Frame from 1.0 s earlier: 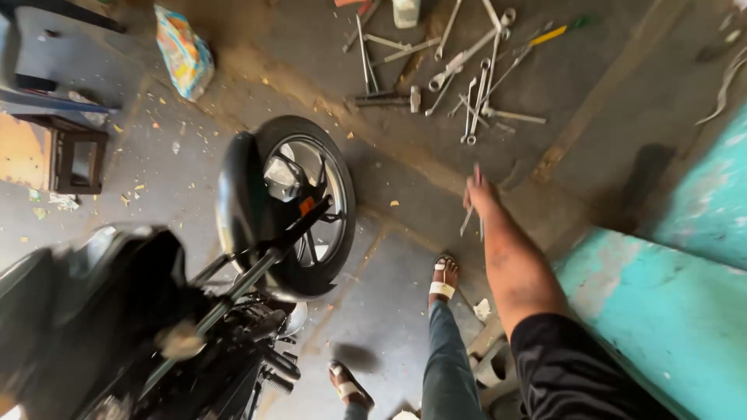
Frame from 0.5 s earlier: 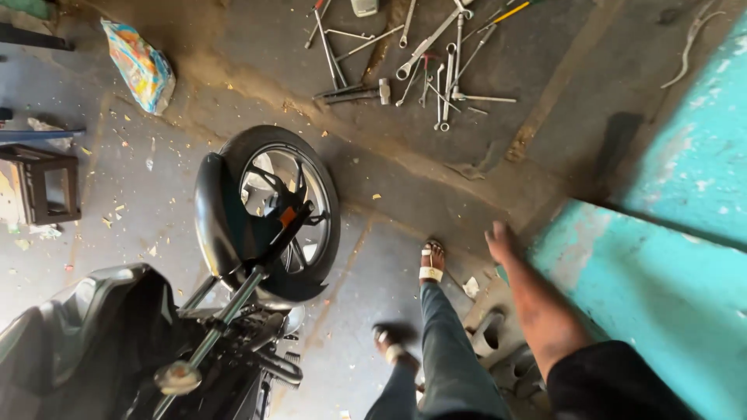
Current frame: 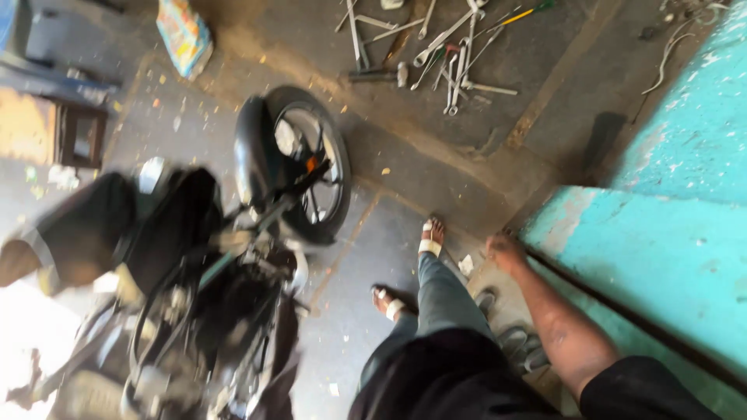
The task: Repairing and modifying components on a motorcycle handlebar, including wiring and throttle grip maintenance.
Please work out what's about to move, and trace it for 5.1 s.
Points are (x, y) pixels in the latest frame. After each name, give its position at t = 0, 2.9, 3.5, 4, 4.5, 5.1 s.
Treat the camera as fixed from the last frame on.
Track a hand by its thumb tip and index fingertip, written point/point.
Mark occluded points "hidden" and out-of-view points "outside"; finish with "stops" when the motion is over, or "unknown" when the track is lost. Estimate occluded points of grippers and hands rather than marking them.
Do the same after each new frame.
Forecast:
green-handled screwdriver with yellow shaft: (517, 18) hidden hidden hidden (114, 398) outside
dark brown rag: hidden hidden (307, 331) outside (151, 408) (134, 408)
grimy oil can with yellow top and spout: hidden hidden hidden (14, 405) (143, 394) (134, 397)
left hand: (183, 391)/(194, 361) (333, 239)/(337, 255) (307, 312)/(320, 321) (149, 412)/outside (192, 374)/(157, 375) (185, 381)/(145, 378)

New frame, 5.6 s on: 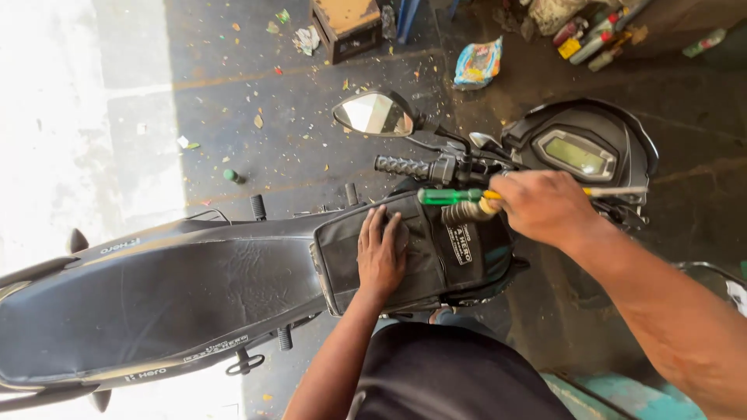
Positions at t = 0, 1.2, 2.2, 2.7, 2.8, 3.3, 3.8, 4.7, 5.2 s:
green-handled screwdriver with yellow shaft: (493, 195) (486, 172) (544, 177) (655, 335) outside outside outside outside outside
dark brown rag: (396, 233) (391, 239) (399, 239) (367, 252) (350, 254) (414, 234) stops
grimy oil can with yellow top and spout: (469, 211) (462, 198) (445, 171) stops
left hand: (402, 245)/(397, 214) (399, 247)/(392, 217) (399, 247)/(396, 220) (362, 231)/(351, 238) (367, 240)/(352, 230) (681, 281)/(687, 264) (692, 265)/(685, 258) (637, 281)/(626, 272) outside
right hand: (502, 198)/(506, 194) (484, 178)/(483, 165) (522, 186)/(504, 175) (635, 348)/(610, 309) outside outside outside outside outside

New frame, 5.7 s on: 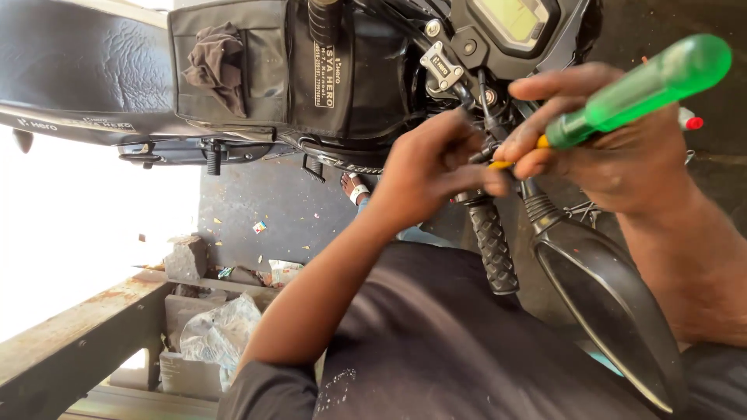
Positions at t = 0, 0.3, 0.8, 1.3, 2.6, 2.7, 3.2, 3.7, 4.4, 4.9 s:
green-handled screwdriver with yellow shaft: (566, 132) (571, 127) (579, 118) (585, 134) (663, 108) (655, 111) (619, 130) (618, 142) (582, 173) (605, 105)
left hand: (499, 180)/(476, 149) (452, 189)/(453, 172) (450, 185)/(453, 172) (454, 188)/(455, 175) (455, 187)/(455, 179) (455, 188)/(455, 180) (557, 173)/(551, 160) (443, 162)/(465, 160) (439, 154)/(467, 156) (578, 124)/(606, 77)
right hand: (530, 158)/(525, 105) (518, 164)/(519, 123) (537, 158)/(526, 126) (551, 163)/(542, 123) (594, 131)/(611, 114) (592, 131)/(609, 115) (583, 149)/(592, 122) outside/(736, 145) outside (664, 151)/(620, 117)

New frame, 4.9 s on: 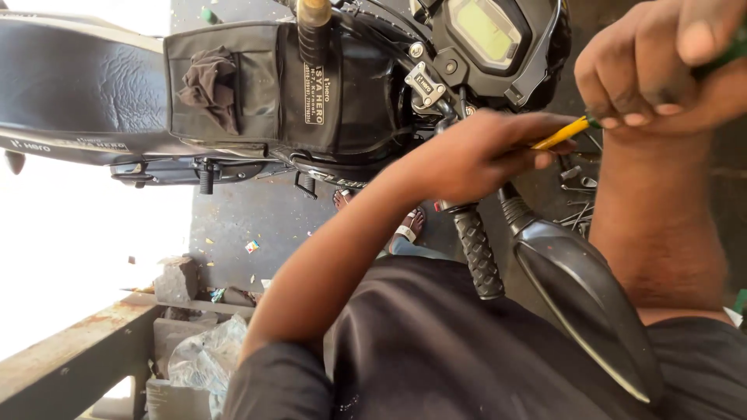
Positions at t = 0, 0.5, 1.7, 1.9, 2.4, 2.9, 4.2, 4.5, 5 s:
green-handled screwdriver with yellow shaft: (578, 127) (606, 118) (606, 127) (605, 124) (606, 102) (590, 112) (483, 249) (485, 247) (449, 209)
left hand: (555, 144)/(579, 101) (527, 199)/(515, 154) (470, 216)/(462, 186) (473, 216)/(463, 185) (474, 213)/(451, 187) (467, 219)/(458, 182) (463, 226)/(446, 211) (456, 229)/(434, 219) (420, 232)/(413, 196)
right hand: (629, 169)/(590, 138) (559, 140)/(574, 114) (563, 148)/(571, 117) (561, 148)/(570, 112) (558, 126)/(576, 98) (564, 139)/(565, 101) (454, 281)/(462, 270) (464, 256)/(487, 250) (425, 227)/(447, 193)

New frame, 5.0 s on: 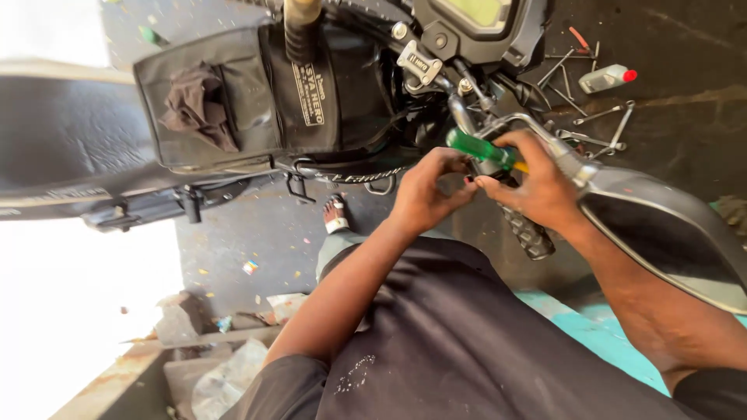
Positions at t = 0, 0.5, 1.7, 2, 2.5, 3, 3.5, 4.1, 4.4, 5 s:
green-handled screwdriver with yellow shaft: (502, 159) (499, 154) (512, 159) (632, 180) (743, 49) (701, 32) (738, 21) outside outside (706, 25)
left hand: (475, 190)/(462, 155) (471, 186)/(461, 168) (475, 185)/(466, 163) (514, 181)/(495, 137) (517, 169)/(494, 149) (511, 166)/(484, 149) (504, 172)/(485, 151) (514, 168)/(487, 151) stops
right hand: (479, 183)/(497, 143) (474, 181)/(505, 135) (489, 184)/(510, 143) (614, 186)/(616, 172) (724, 54)/outside (674, 45)/outside (716, 76)/outside outside outside outside

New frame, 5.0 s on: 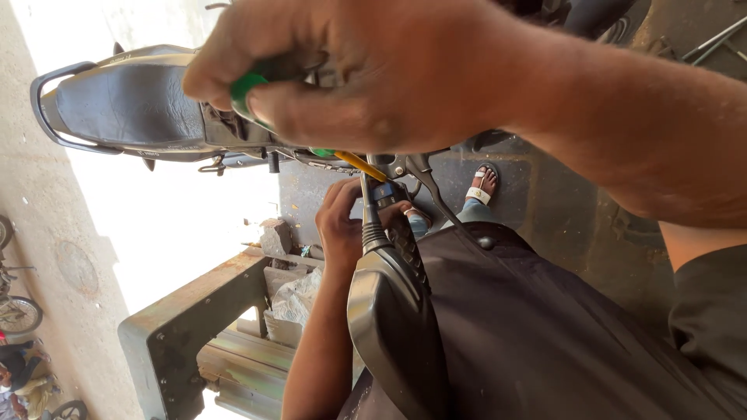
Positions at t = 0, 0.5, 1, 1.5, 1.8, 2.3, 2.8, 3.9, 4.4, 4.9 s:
green-handled screwdriver with yellow shaft: (324, 149) (322, 155) (276, 118) (271, 97) (272, 96) (325, 136) (326, 149) (332, 143) (333, 130) (456, 194)
right hand: (253, 115)/(215, 91) (221, 148)/(183, 104) (215, 168)/(182, 106) (215, 107)/(181, 82) (217, 118)/(185, 74) (285, 95)/(223, 45) (358, 168)/(324, 134) (361, 186)/(341, 151) (368, 175)/(345, 156) (436, 196)/(431, 188)

